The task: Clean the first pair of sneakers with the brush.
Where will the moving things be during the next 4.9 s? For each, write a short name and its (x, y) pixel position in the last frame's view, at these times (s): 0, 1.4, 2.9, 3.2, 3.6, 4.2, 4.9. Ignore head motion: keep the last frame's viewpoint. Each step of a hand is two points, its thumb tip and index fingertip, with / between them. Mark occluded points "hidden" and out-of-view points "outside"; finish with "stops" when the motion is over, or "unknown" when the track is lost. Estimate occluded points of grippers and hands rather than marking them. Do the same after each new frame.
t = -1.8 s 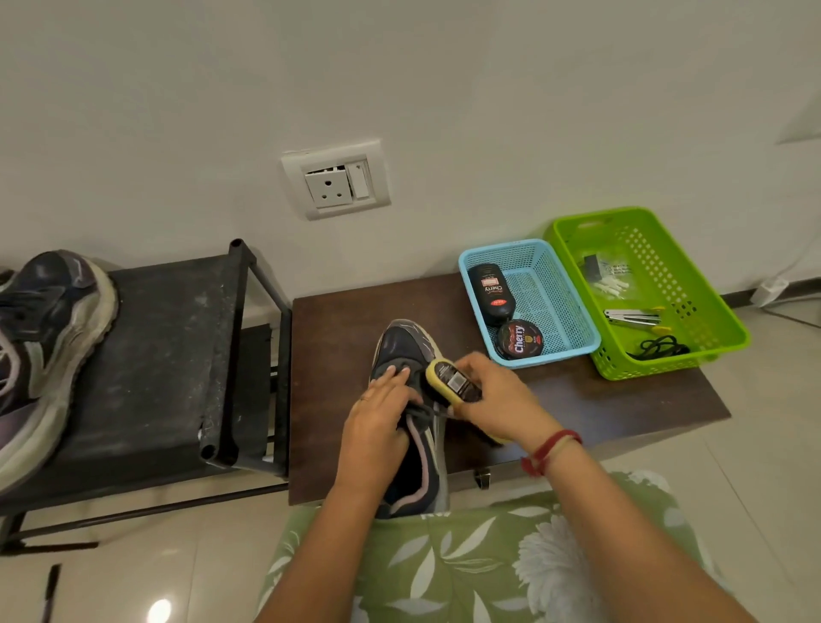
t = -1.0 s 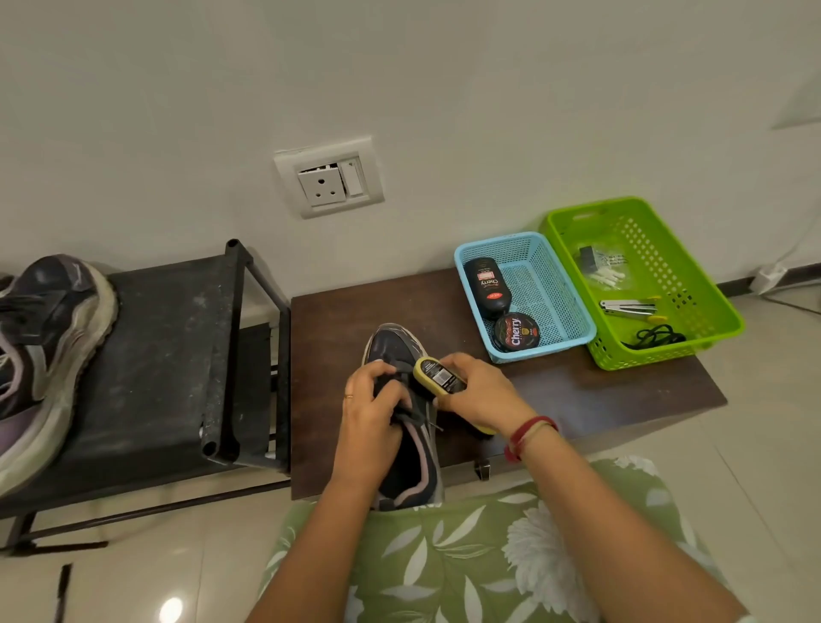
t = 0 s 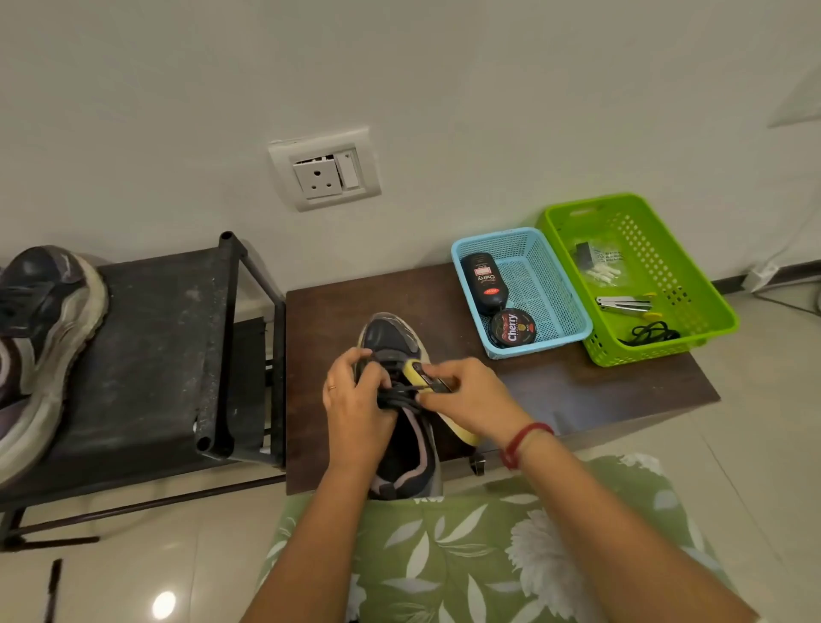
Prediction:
navy and lilac sneaker: (400, 407) (395, 387) (397, 388) (397, 393) (397, 407) (367, 397) (381, 405)
yellow shoe brush: (439, 399) (442, 424) (426, 369) (457, 368) (450, 370) (455, 387) (446, 385)
left hand: (387, 403)/(385, 385) (370, 378)/(376, 334) (368, 380)/(372, 325) (369, 390)/(376, 337) (381, 401)/(405, 349) (356, 380)/(386, 331) (356, 417)/(391, 363)
right hand: (416, 397)/(414, 370) (423, 444)/(412, 403) (401, 383)/(411, 351) (437, 371)/(442, 335) (428, 373)/(439, 345) (437, 387)/(454, 352) (426, 386)/(451, 330)

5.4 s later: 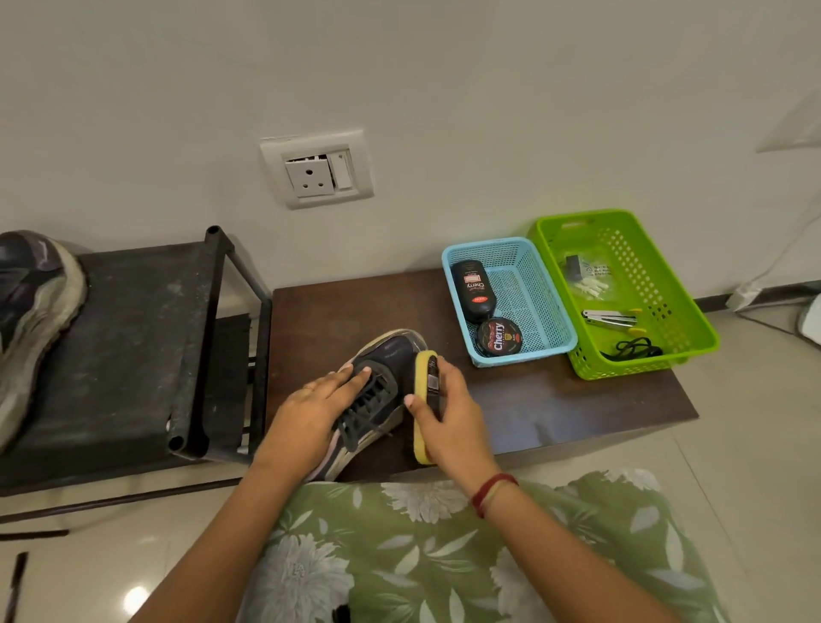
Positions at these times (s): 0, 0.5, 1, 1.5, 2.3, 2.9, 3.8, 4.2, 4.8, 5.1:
navy and lilac sneaker: (354, 411) (351, 412) (350, 414) (351, 414) (342, 414) (342, 413) (338, 408) (336, 403) (335, 406) (342, 406)
yellow shoe brush: (426, 405) (424, 406) (423, 403) (431, 371) (425, 366) (414, 337) (413, 337) (401, 366) (376, 370) (383, 366)
left hand: (322, 426)/(363, 373) (323, 418)/(362, 371) (321, 416)/(362, 370) (319, 433)/(360, 379) (320, 433)/(359, 380) (329, 422)/(356, 372) (332, 413)/(358, 363) (309, 405)/(313, 346) (311, 435)/(327, 378) (310, 454)/(332, 391)
right hand: (410, 399)/(434, 364) (412, 390)/(433, 375) (402, 393)/(423, 373) (413, 365)/(429, 344) (407, 369)/(415, 341) (404, 336)/(415, 311) (401, 336)/(409, 311) (388, 379)/(382, 344) (365, 386)/(355, 352) (376, 379)/(361, 349)

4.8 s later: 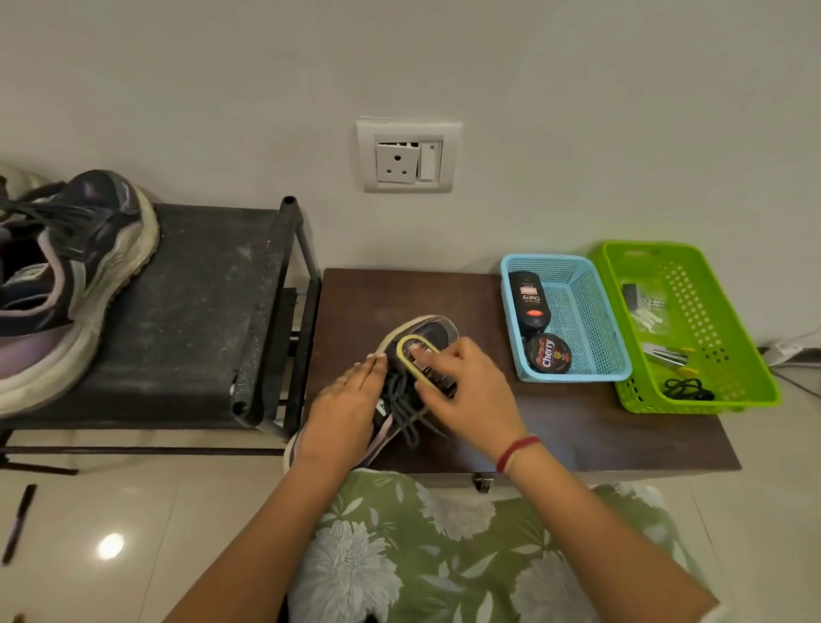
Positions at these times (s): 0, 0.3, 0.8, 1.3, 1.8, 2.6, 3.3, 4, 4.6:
navy and lilac sneaker: (381, 396) (387, 397) (393, 400) (394, 397) (392, 395) (387, 393) (380, 392) (392, 383) (396, 383)
yellow shoe brush: (432, 367) (439, 365) (453, 356) (453, 346) (486, 327) (475, 347) (474, 352) (466, 358) (437, 389)
left hand: (354, 422)/(377, 366) (351, 440)/(379, 381) (363, 440)/(388, 383) (372, 446)/(385, 385) (363, 420)/(383, 369) (361, 399)/(381, 348) (356, 401)/(347, 348) (330, 417)/(337, 393) (348, 416)/(349, 378)
right hand: (419, 382)/(414, 346) (430, 377)/(419, 344) (444, 364)/(435, 332) (444, 355)/(435, 324) (475, 335)/(472, 303) (457, 355)/(467, 324) (453, 355)/(470, 325) (458, 368)/(459, 337) (420, 401)/(422, 369)

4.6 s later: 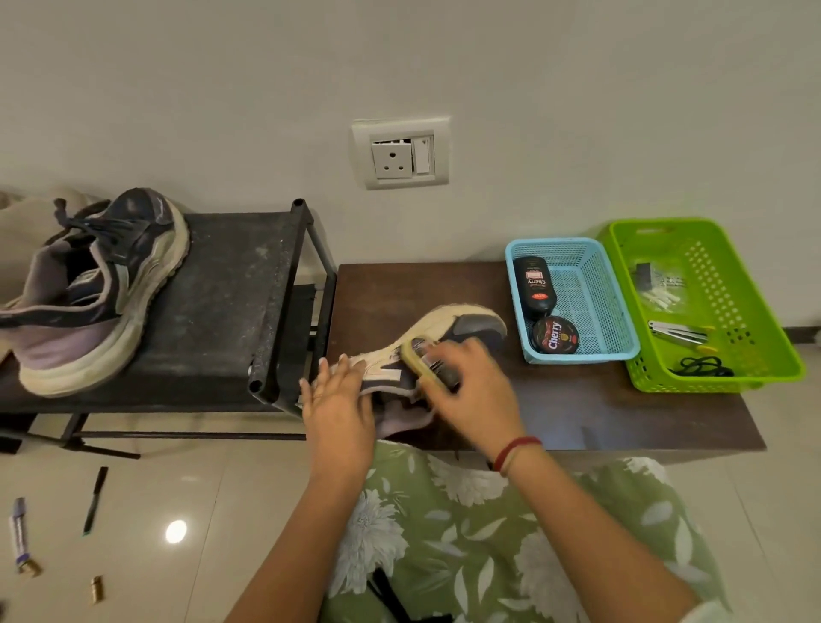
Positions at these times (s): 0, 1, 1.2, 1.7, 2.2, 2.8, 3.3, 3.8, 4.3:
yellow shoe brush: (435, 369) (461, 369) (464, 365) (430, 387) (454, 368) (448, 362) (459, 356) (459, 365) (477, 363)
right hand: (418, 380)/(421, 351) (439, 381)/(448, 358) (446, 376)/(453, 355) (413, 401)/(419, 373) (434, 380)/(445, 354) (430, 379)/(438, 350) (446, 367)/(455, 340) (441, 376)/(451, 348) (461, 374)/(473, 344)

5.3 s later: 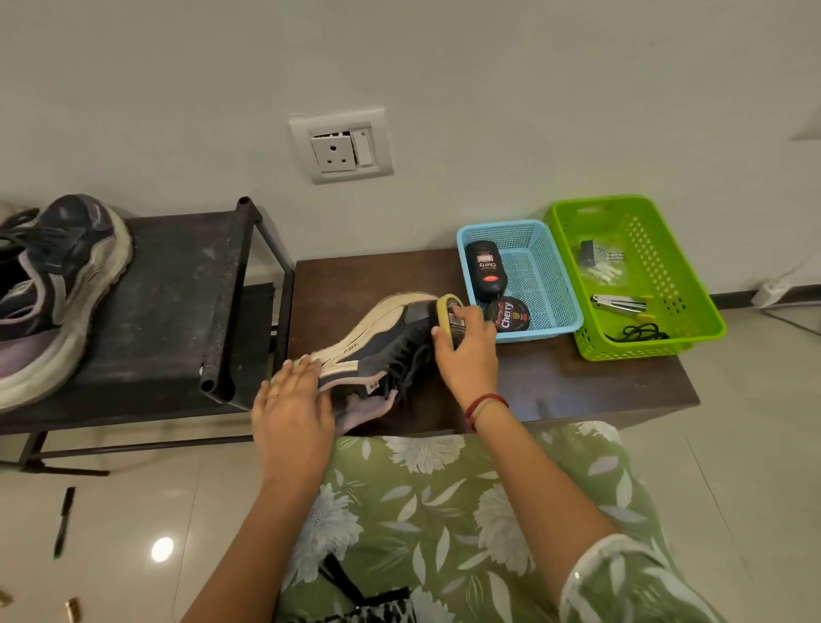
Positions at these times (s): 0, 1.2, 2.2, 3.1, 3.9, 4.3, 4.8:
yellow shoe brush: (454, 328) (443, 332) (463, 326) (411, 334) (422, 330) (440, 331) (428, 334)
left hand: (314, 395)/(312, 369) (293, 410)/(296, 375) (294, 401)/(290, 374) (301, 407)/(301, 378) (297, 401)/(294, 375) (301, 403)/(299, 376) (293, 399)/(289, 381)
right hand: (436, 327)/(450, 313) (430, 338)/(448, 320) (451, 329)/(470, 305) (404, 344)/(411, 307) (411, 336)/(424, 306) (433, 334)/(447, 312) (421, 333)/(436, 316)

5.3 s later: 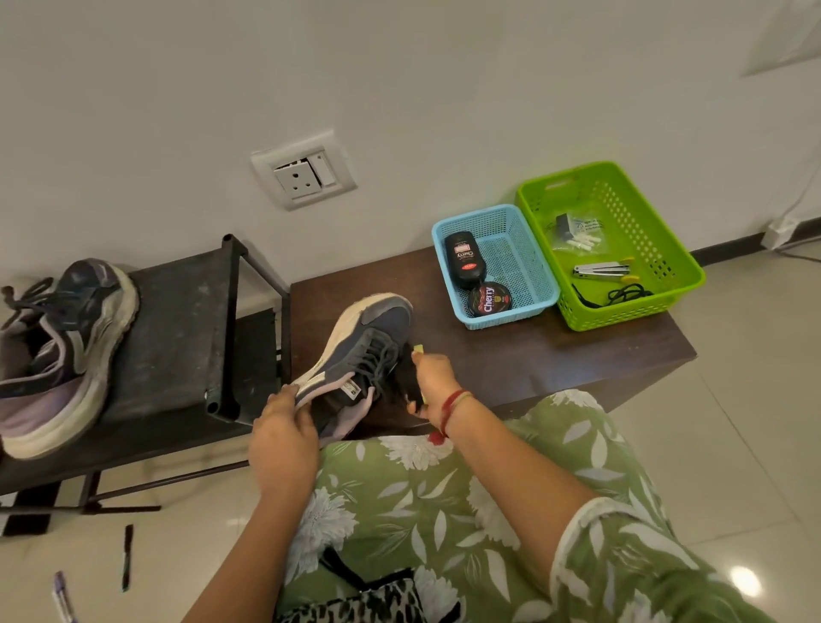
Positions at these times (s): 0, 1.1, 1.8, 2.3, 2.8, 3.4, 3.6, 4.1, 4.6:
navy and lilac sneaker: (346, 369) (357, 408) (363, 411) (360, 420) (364, 422) (346, 422) (349, 417) (342, 419) (338, 423)
yellow shoe brush: (413, 376) (373, 426) (388, 434) (403, 409) (377, 445) (374, 419) (384, 413) (389, 423) (382, 423)
left hand: (299, 410)/(291, 387) (369, 448)/(266, 382) (380, 450)/(310, 383) (365, 451)/(280, 388) (377, 459)/(269, 389) (358, 446)/(287, 410) (353, 449)/(311, 439) (350, 446)/(269, 398) (341, 446)/(254, 400)
right hand: (413, 350)/(415, 351) (361, 447)/(361, 387) (384, 464)/(364, 411) (397, 439)/(383, 389) (373, 468)/(359, 418) (368, 449)/(360, 403) (375, 439)/(371, 396) (377, 451)/(375, 410) (375, 450)/(369, 409)

